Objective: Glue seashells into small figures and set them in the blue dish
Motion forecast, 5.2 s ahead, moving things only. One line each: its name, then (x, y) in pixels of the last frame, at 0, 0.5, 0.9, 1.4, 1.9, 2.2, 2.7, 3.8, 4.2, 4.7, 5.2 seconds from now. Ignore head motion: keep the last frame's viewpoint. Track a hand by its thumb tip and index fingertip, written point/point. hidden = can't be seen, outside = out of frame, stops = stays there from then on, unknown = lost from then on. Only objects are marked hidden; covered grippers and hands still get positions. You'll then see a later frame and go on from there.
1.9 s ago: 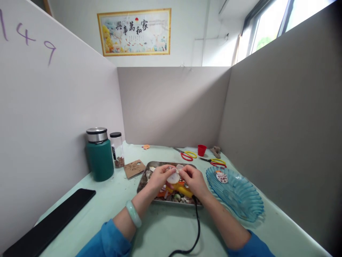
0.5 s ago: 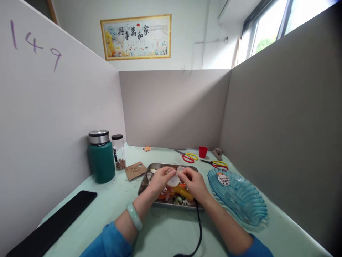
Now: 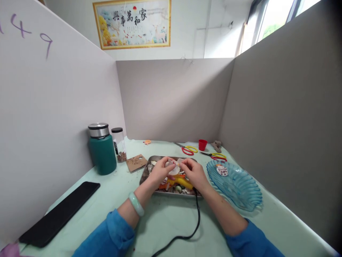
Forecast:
white seashell figure with red piece: (174, 168) (174, 170) (174, 169) (174, 169) (174, 168) (174, 168) (174, 168) (174, 169) (171, 169) (163, 162) (163, 159)
yellow hot glue gun: (181, 182) (181, 182) (181, 182) (181, 182) (181, 182) (181, 182) (181, 182) (181, 182) (181, 182) (179, 172) (181, 160)
left hand: (178, 164)/(175, 163) (178, 164)/(176, 165) (178, 162)/(176, 165) (178, 164)/(176, 165) (178, 164)/(177, 164) (177, 165)/(176, 164) (178, 163)/(176, 163) (178, 161)/(176, 164) (174, 158)/(171, 163) (164, 154)/(163, 157) (166, 155)/(164, 155)
right hand: (180, 163)/(181, 168) (179, 165)/(182, 170) (180, 165)/(182, 170) (180, 165)/(182, 169) (180, 165)/(181, 170) (179, 165)/(182, 171) (180, 165)/(182, 170) (180, 163)/(182, 169) (178, 165)/(182, 170) (180, 176)/(181, 172) (178, 168)/(175, 166)

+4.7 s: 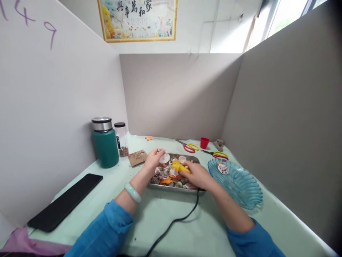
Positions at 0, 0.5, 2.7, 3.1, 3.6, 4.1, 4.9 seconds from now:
yellow hot glue gun: (181, 168) (184, 156) (183, 158) (182, 159) (184, 157) stops
left hand: (167, 150)/(165, 153) (168, 151)/(166, 151) (167, 154)/(166, 149) (168, 154)/(166, 148) (167, 156)/(166, 148) (165, 154)/(164, 147) (162, 153)/(162, 146)
right hand: (181, 172)/(182, 168) (180, 164)/(177, 162) (176, 166)/(177, 167) (176, 167)/(177, 167) (179, 165)/(184, 174) (179, 164)/(179, 166) (179, 164)/(179, 166)

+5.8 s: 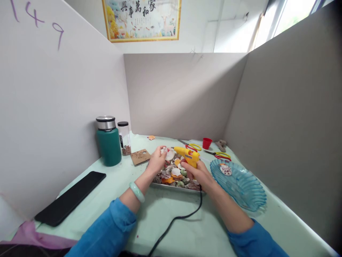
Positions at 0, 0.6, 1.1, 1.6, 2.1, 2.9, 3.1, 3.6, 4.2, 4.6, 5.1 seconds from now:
left hand: (166, 152)/(166, 148) (168, 151)/(166, 152) (168, 148)/(167, 152) (166, 146)/(166, 152) (166, 148)/(165, 155) (160, 149)/(161, 155) (159, 148)/(159, 155) (160, 148)/(160, 155) (161, 148)/(162, 154) stops
right hand: (182, 162)/(181, 164) (182, 163)/(181, 164) (182, 163)/(181, 165) (181, 164)/(180, 165) (181, 163)/(180, 164) (179, 166)/(179, 167) (181, 164)/(183, 171) (182, 162)/(183, 172) (182, 162)/(184, 173) stops

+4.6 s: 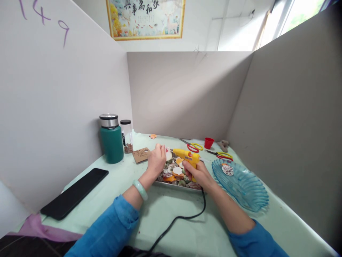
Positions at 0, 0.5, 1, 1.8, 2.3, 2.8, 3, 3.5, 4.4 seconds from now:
left hand: (163, 147)/(163, 152) (164, 147)/(165, 152) (168, 153)/(169, 152) stops

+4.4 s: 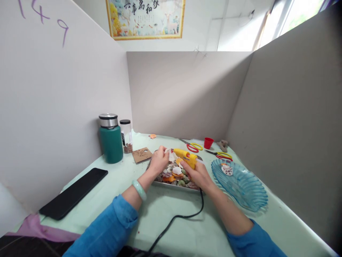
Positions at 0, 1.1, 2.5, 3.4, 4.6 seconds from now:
white seashell figure with red piece: (172, 155) (172, 155) (165, 161) (159, 146) (176, 159)
yellow hot glue gun: (187, 157) (188, 157) (179, 171) (184, 175) (184, 175)
left hand: (167, 152)/(168, 153) (167, 153)/(168, 154) (164, 157)/(164, 158) (158, 145)/(160, 146) (177, 157)/(178, 156)
right hand: (181, 162)/(184, 171) (182, 161)/(186, 172) (183, 174)/(187, 169) (173, 154)/(173, 151) (182, 154)/(185, 158)

